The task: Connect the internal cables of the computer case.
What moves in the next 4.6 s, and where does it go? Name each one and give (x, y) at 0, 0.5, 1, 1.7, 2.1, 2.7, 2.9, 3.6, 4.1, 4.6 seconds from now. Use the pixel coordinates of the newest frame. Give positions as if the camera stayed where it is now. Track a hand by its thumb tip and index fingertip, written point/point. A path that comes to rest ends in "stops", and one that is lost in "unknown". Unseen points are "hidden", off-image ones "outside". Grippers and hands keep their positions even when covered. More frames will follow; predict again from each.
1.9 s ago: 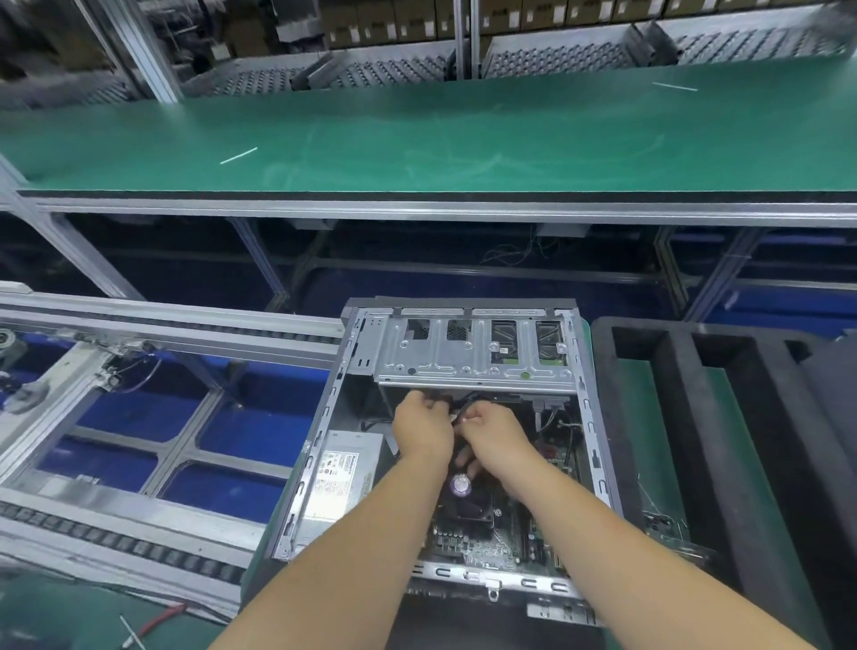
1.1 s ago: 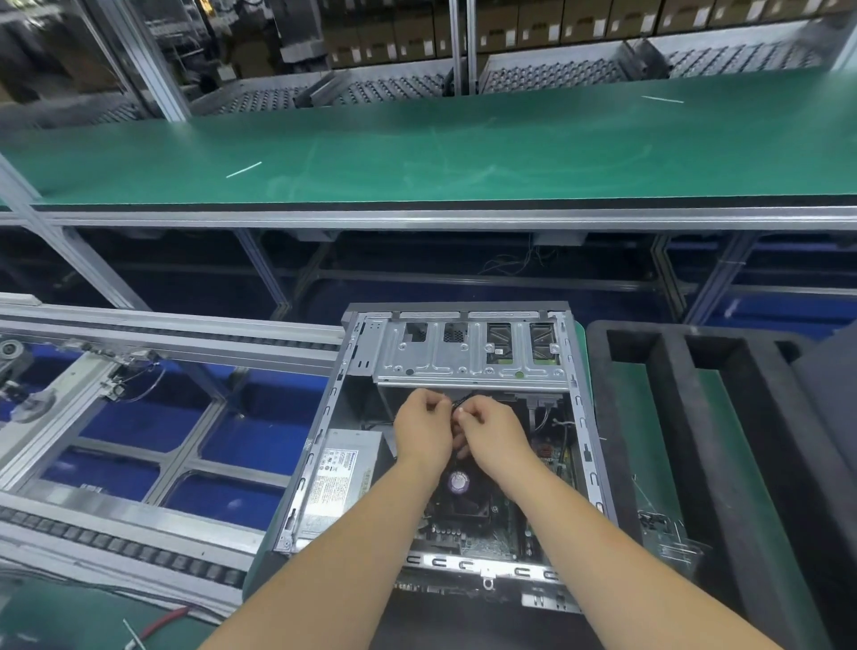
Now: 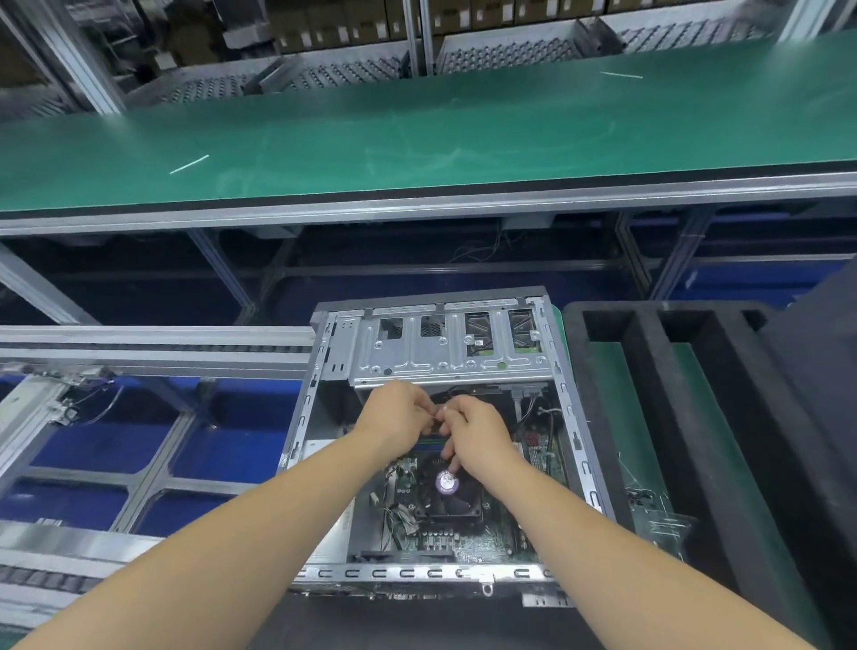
left hand: (422, 417)/(435, 418) (425, 412)/(436, 420) (434, 402)/(433, 409) (438, 406)/(436, 415) stops

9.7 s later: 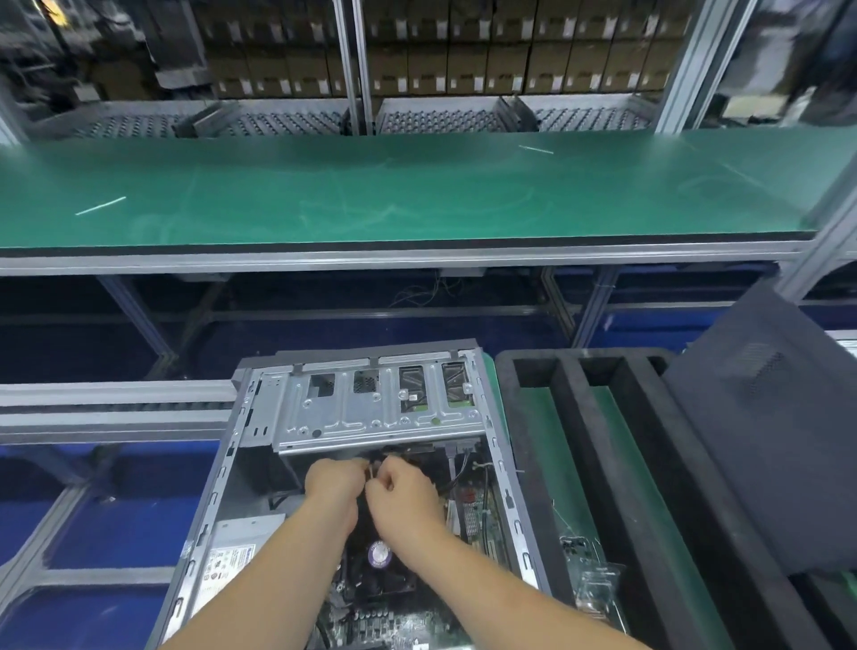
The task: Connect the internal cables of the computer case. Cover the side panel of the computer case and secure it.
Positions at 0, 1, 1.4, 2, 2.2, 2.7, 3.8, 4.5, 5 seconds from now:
translucent white plastic bag: hidden hidden hidden hidden hidden hidden hidden outside (374, 547)
right hand: (376, 486)/(380, 494) (376, 477)/(383, 498) (381, 474)/(384, 494) (397, 500)/(397, 483) (371, 478)/(360, 478) outside unknown

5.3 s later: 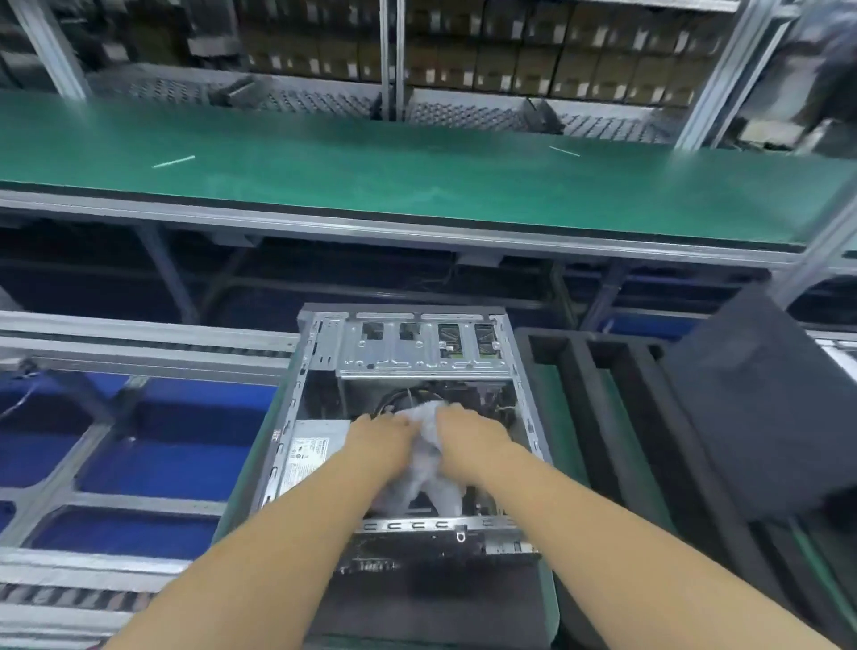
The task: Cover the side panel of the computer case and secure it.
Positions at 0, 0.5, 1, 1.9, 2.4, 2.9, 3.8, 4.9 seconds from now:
dark gray side panel: (761, 405) (761, 405) (761, 405) (761, 405) (788, 407) (801, 408) (785, 279) (401, 444)
left hand: (403, 465)/(414, 437) (442, 464)/(433, 416) (424, 435)/(434, 406) (602, 427)/(601, 434) (717, 412)/(705, 410) (766, 378)/(753, 375) (651, 306)/(605, 322) (329, 471)/(304, 428)
right hand: (451, 462)/(444, 425) (454, 472)/(449, 436) (461, 499)/(459, 467) (620, 471)/(617, 477) (737, 383)/(731, 369) (800, 374)/(795, 337) (838, 206)/(822, 209) (474, 443)/(495, 401)

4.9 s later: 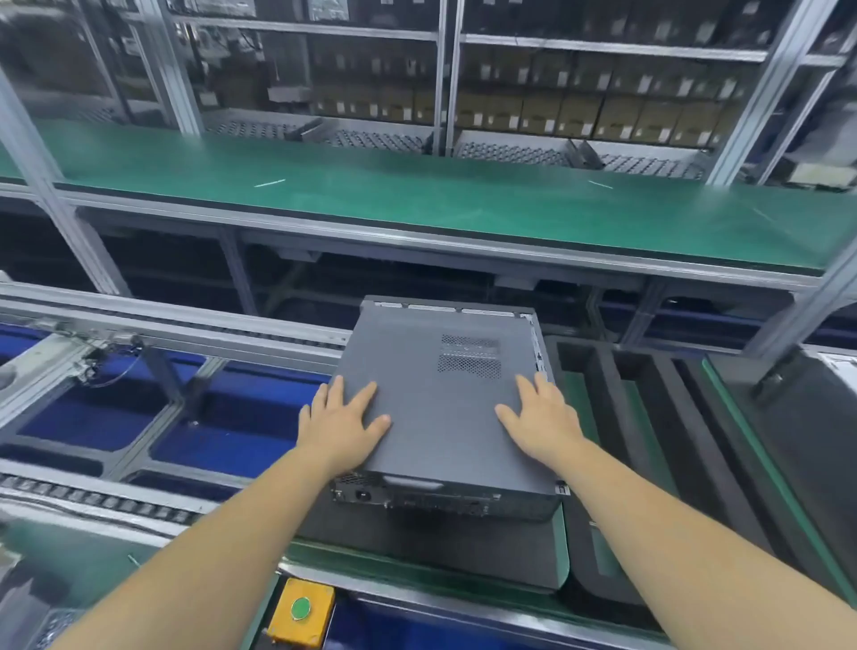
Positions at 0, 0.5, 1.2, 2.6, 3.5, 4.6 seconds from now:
dark gray side panel: (442, 395) (446, 392) (452, 395) (449, 386) (448, 379) (460, 389)
left hand: (385, 411)/(366, 381) (416, 421)/(391, 387) (454, 444)/(446, 403) (448, 451)/(448, 408) (428, 377)/(410, 347) (438, 323)/(419, 304)
right hand: (501, 403)/(521, 375) (528, 411)/(560, 393) (500, 424)/(492, 400) (509, 455)/(512, 409) (496, 381)/(516, 356) (489, 324)/(507, 310)

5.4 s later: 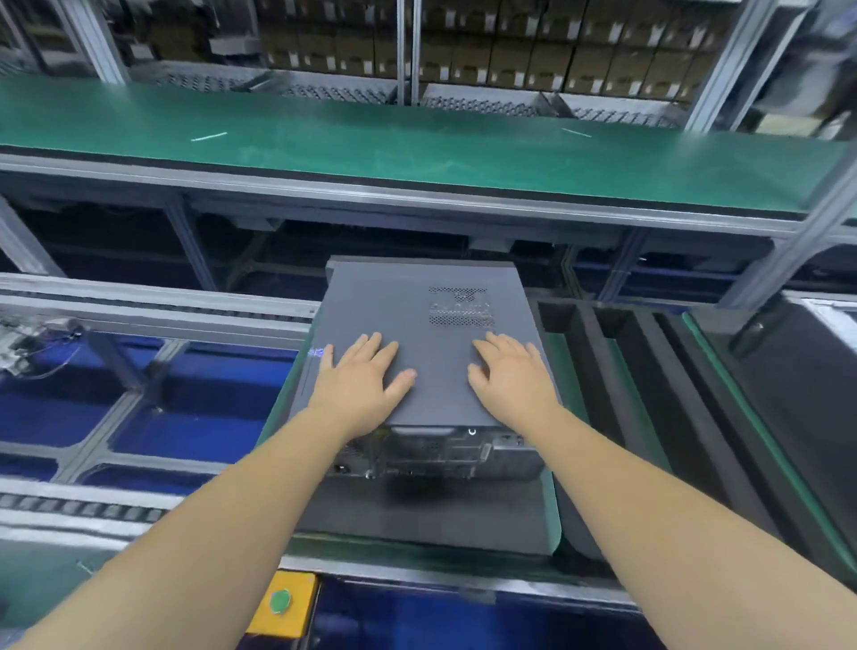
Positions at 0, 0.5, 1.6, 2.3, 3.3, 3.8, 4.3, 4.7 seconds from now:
black electric screwdriver: hidden hidden hidden outside (479, 511) (646, 494) (637, 473) (633, 458)
left hand: (410, 371)/(393, 340) (350, 423)/(307, 358) (181, 490)/(172, 478) outside (432, 473)/(435, 510) (578, 473)/(574, 477) (542, 514)/(538, 474) (567, 492)/(563, 484)
right hand: (472, 362)/(476, 339) (506, 427)/(545, 374) (319, 436)/(342, 429) outside (464, 537)/(483, 528) (647, 510)/(644, 499) (632, 478)/(638, 480) (624, 459)/(627, 462)

